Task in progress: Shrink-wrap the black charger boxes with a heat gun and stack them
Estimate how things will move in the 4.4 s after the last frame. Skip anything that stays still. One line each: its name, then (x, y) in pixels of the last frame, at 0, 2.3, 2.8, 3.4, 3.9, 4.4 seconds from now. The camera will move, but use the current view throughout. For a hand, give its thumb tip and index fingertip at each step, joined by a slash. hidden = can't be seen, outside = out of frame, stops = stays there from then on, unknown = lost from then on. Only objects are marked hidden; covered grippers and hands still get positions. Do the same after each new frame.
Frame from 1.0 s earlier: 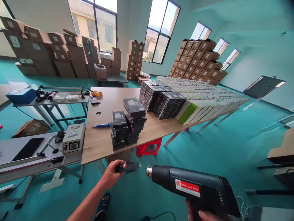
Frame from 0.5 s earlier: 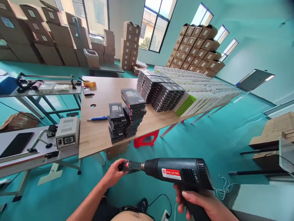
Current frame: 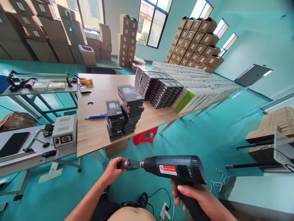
black heat gun with red label: (175, 169) (153, 179) (153, 169) (150, 156) (139, 162) (149, 165)
black charger box: hidden (122, 170) (119, 169) (116, 169) (117, 169) (114, 161)
right hand: (178, 184)/(171, 184) (158, 199)/(153, 195) (157, 184)/(152, 184) (153, 171)/(150, 171) (142, 175)/(139, 172) (151, 182)/(148, 180)

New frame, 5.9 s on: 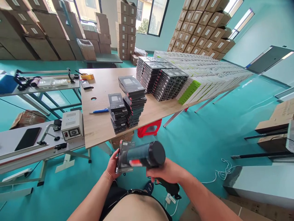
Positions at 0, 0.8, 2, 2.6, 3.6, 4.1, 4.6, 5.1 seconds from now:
black heat gun with red label: (143, 156) (153, 150) (157, 150) (162, 155) (147, 149) (152, 149) (140, 154) (139, 145)
black charger box: (124, 157) (122, 153) (116, 148) hidden (118, 160) (109, 159) (111, 157) (113, 155)
left hand: (120, 151)/(128, 153) (117, 149)/(124, 149) (109, 146)/(116, 147) unknown
right hand: (147, 174)/(146, 174) (157, 164)/(154, 162) (159, 162)/(154, 161) (165, 168)/(160, 167) (150, 166)/(146, 163) (155, 159)/(151, 160) (144, 169)/(141, 166) (141, 162)/(139, 159)

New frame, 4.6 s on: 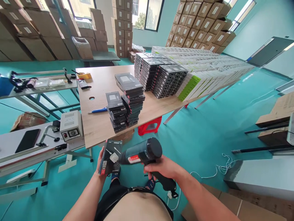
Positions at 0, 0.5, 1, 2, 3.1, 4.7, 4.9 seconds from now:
black heat gun with red label: (141, 153) (140, 144) (144, 150) (156, 149) (153, 146) (140, 153) (142, 145)
black charger box: (112, 156) (114, 154) (107, 150) (109, 148) (117, 156) (111, 155) (114, 153)
right hand: (145, 168)/(142, 165) (141, 160)/(139, 158) (148, 163)/(144, 161) (161, 162)/(155, 161) (156, 161)/(151, 159) (141, 168)/(138, 166) (144, 162)/(141, 160)

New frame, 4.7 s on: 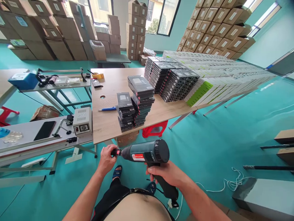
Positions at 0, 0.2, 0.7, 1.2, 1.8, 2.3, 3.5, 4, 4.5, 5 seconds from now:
black heat gun with red label: (146, 153) (148, 146) (144, 165) (135, 160) (151, 141) (133, 164) (138, 140) (138, 139) (144, 138) (143, 142)
black charger box: (116, 152) (120, 150) (110, 158) (112, 158) (116, 158) stops
left hand: (116, 157)/(117, 150) (115, 155)/(117, 148) (108, 146)/(120, 146) unknown
right hand: (146, 168)/(143, 166) (150, 162)/(147, 160) (156, 181)/(150, 178) (144, 172)/(141, 169) (150, 152)/(148, 152) (141, 177)/(139, 174) (143, 152)/(142, 151) (140, 154)/(137, 152) (144, 152)/(142, 150) (148, 160)/(145, 158)

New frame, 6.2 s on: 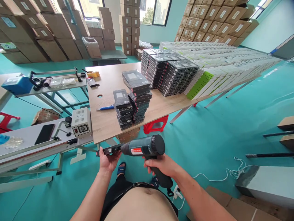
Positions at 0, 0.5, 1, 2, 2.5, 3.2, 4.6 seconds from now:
black heat gun with red label: (143, 147) (148, 143) (158, 146) (154, 154) (154, 143) (144, 151) (147, 152)
black charger box: (110, 150) (111, 148) (109, 150) (114, 153) (117, 159) hidden (112, 156)
left hand: (101, 147)/(112, 145) (101, 148)/(112, 145) (104, 154)/(106, 145) (108, 154)/(110, 149) (115, 155)/(116, 155) unknown
right hand: (143, 163)/(141, 160) (152, 157)/(148, 155) (162, 160)/(157, 158) (156, 169)/(152, 167) (157, 156)/(152, 155) (149, 165)/(147, 164) (153, 170)/(151, 169)

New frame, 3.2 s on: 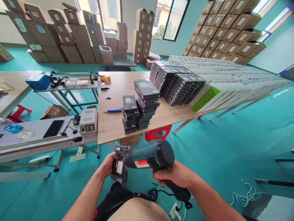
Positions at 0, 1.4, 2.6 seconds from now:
black heat gun with red label: (150, 157) (152, 159) (141, 173)
right hand: (154, 172)/(152, 171) (158, 178)/(155, 177) (152, 193)/(149, 194)

